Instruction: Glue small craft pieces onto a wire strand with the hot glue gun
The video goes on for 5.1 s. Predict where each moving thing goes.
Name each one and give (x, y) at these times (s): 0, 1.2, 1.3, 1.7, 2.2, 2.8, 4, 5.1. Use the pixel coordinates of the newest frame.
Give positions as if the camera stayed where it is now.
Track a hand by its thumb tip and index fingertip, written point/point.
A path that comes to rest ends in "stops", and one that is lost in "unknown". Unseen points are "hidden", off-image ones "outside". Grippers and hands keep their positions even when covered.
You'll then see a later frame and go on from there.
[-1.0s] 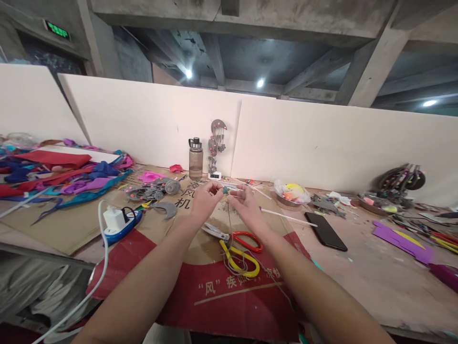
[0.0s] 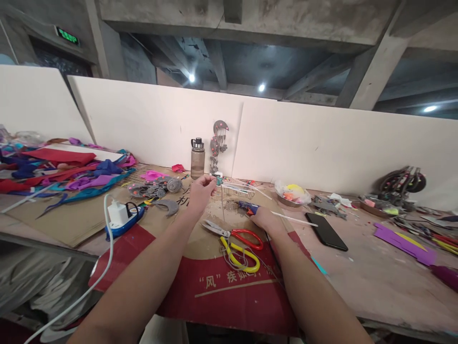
blue hot glue gun: (249, 208) (238, 189) (236, 186) (236, 187) (237, 187) (236, 188) (236, 188) hidden

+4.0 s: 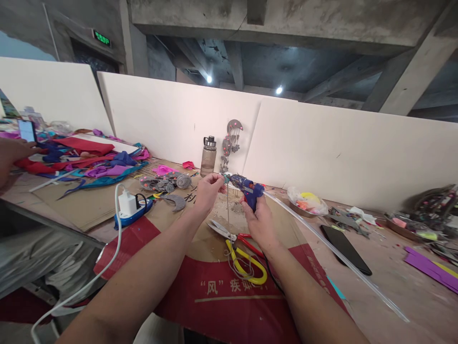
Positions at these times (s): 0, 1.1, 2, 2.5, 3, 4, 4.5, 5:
small teal craft piece with grey strand: (226, 179) (222, 176) (243, 191) (243, 193) (245, 194) (248, 199) (246, 201) (244, 203)
blue hot glue gun: (249, 189) hidden (249, 211) stops
left hand: (226, 179)/(224, 181) (222, 177)/(220, 179) (238, 193)/(239, 193) (242, 194)/(242, 193) (243, 197)/(243, 197) (249, 199)/(250, 198) (244, 201)/(246, 200) (243, 204)/(247, 204)

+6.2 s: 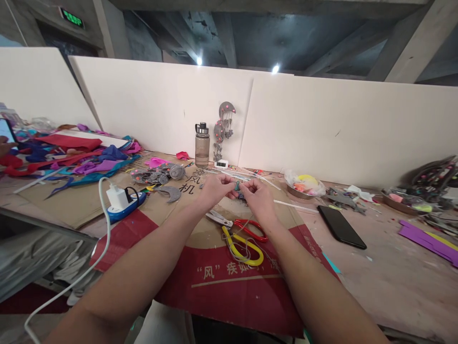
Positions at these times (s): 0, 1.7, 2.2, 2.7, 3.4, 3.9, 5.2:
small teal craft piece with grey strand: (237, 186) (224, 165) (216, 162) (218, 163) (219, 164) stops
blue hot glue gun: (240, 197) (249, 195) (250, 169) (247, 170) (243, 173) (243, 173) hidden
left hand: (238, 186)/(237, 186) (222, 164)/(220, 164) (215, 162)/(213, 164) (218, 163)/(215, 165) (220, 164)/(217, 166) stops
right hand: (241, 185)/(244, 191) (252, 201)/(253, 204) (247, 183)/(249, 178) unknown

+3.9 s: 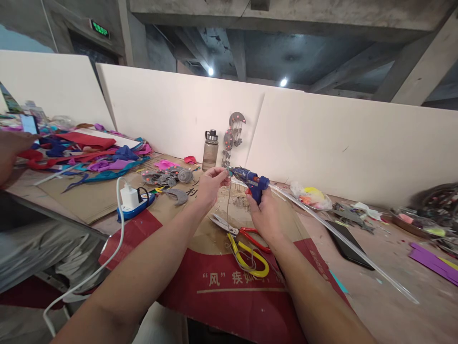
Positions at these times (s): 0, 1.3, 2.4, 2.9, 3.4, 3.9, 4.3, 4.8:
small teal craft piece with grey strand: (230, 171) (232, 173) (246, 187) (247, 189) (251, 192) (248, 194) stops
blue hot glue gun: (253, 183) hidden (251, 204) stops
left hand: (231, 171)/(227, 173) (231, 174)/(228, 175) (248, 186)/(244, 187) (248, 189)/(245, 191) (251, 192)/(251, 192) (246, 197)/(248, 196) (244, 195)/(244, 196) (247, 198)/(247, 197)

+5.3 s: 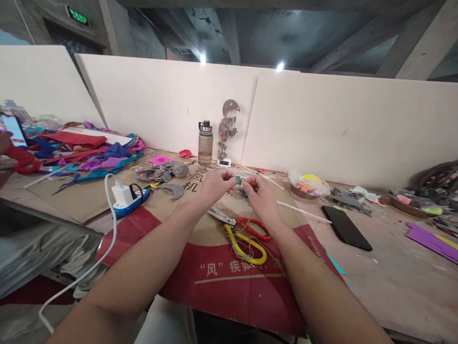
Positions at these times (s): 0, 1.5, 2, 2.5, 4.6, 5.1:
small teal craft piece with grey strand: (238, 180) (215, 153) (220, 159) (223, 161) (223, 162) (232, 166)
blue hot glue gun: (245, 194) (253, 196) (264, 170) (250, 171) (250, 171) (248, 184)
left hand: (235, 182)/(236, 182) (213, 152)/(212, 155) (218, 158)/(217, 162) (221, 161)/(219, 163) (223, 162)/(222, 165) (229, 166)/(229, 168)
right hand: (246, 183)/(246, 185) (254, 202)/(263, 204) (255, 182)/(257, 177) (245, 183)/(248, 174) (245, 183)/(249, 177) unknown

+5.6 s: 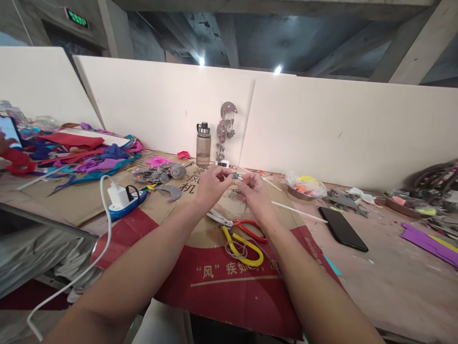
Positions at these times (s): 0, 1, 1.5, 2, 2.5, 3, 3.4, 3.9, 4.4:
small teal craft piece with grey strand: (235, 176) (239, 181) (243, 185) (239, 188) (239, 191) (238, 190) (239, 192) (238, 191) (237, 186)
left hand: (232, 177)/(233, 177) (236, 182)/(235, 184) (242, 183)/(239, 187) (238, 187)/(238, 188) (237, 191)/(238, 190) (232, 192)/(233, 191) (236, 189)/(238, 188) (234, 194)/(238, 195) (235, 186)/(233, 188)
right hand: (238, 182)/(244, 179) (243, 180)/(243, 180) (246, 182)/(247, 186) (243, 186)/(243, 189) (242, 189)/(241, 190) (241, 187)/(240, 189) (244, 188)/(242, 191) (241, 192)/(239, 193) (242, 187)/(242, 185)

